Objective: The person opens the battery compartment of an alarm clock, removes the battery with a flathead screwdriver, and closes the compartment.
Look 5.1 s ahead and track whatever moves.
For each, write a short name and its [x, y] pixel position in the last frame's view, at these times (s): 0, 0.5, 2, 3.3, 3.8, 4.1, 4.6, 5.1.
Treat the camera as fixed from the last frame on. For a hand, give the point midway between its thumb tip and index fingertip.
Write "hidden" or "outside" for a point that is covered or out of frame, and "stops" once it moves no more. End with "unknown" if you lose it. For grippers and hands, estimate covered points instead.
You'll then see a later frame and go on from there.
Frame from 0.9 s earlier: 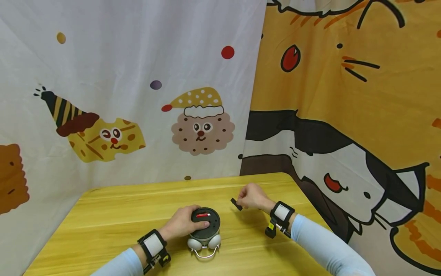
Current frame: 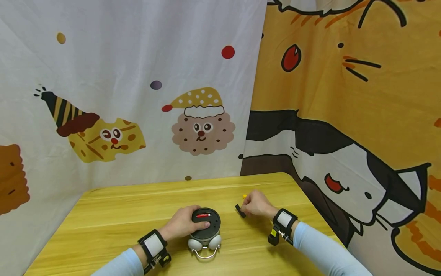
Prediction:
yellow-handled screwdriver: [245, 197] [245, 197] [245, 197] [245, 197] [245, 197] [245, 197] [254, 200] [253, 200]
right hand: [246, 212] [246, 213] [247, 215] [249, 200] [247, 195] [247, 198] stops

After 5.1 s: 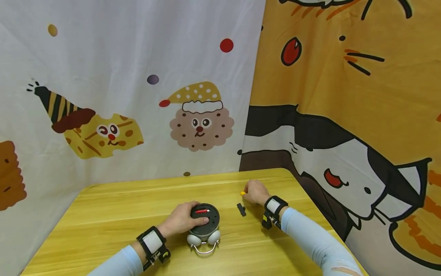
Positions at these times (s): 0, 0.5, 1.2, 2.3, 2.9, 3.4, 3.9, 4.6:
yellow-handled screwdriver: [252, 198] [252, 197] [254, 195] [251, 190] [250, 189] [249, 188] [246, 189] [241, 189]
right hand: [247, 196] [248, 195] [249, 193] [245, 187] [243, 181] [244, 179] [241, 179] [238, 177]

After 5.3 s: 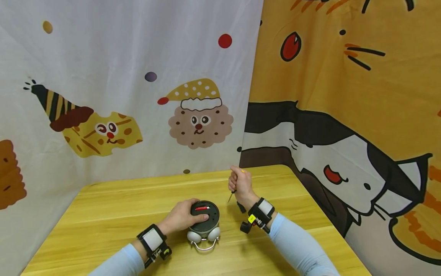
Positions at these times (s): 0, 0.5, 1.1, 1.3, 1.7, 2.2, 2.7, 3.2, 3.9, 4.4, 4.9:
yellow-handled screwdriver: [235, 188] [229, 189] [222, 192] [220, 194] [217, 195] stops
right hand: [236, 174] [234, 173] [228, 177] [225, 179] [222, 182] [216, 186] [213, 188] [213, 188] [221, 185] [225, 184] [219, 186]

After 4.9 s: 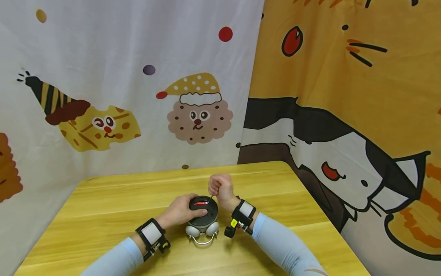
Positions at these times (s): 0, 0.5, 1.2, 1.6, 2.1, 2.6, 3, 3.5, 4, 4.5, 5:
yellow-handled screwdriver: [214, 192] [216, 192] [221, 192] [222, 192] [222, 191] [224, 189] [231, 186] [244, 184] [255, 186] [260, 188] [262, 189]
right hand: [218, 182] [220, 181] [232, 179] [231, 178] [231, 177] [230, 175] [232, 174] [242, 171] [254, 171] [260, 173] [264, 176]

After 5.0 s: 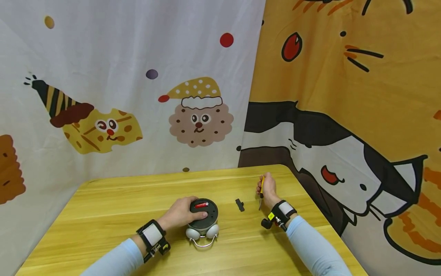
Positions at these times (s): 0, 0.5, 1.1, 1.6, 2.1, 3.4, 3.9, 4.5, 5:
yellow-handled screwdriver: [262, 192] [262, 195] [260, 198] [258, 199] [258, 202] stops
right hand: [264, 179] [259, 181] [260, 185] [261, 190] [261, 192] [241, 190] [230, 195] [219, 201] [214, 207]

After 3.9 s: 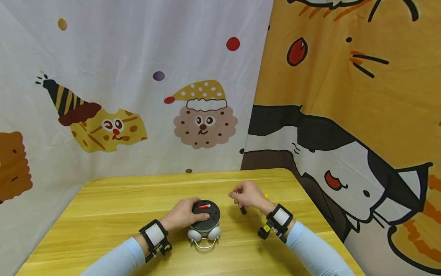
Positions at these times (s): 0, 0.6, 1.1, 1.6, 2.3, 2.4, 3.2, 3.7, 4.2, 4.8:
right hand: [232, 197] [221, 203] [216, 208] [214, 211] [211, 212] [211, 211] [208, 204] [204, 202] stops

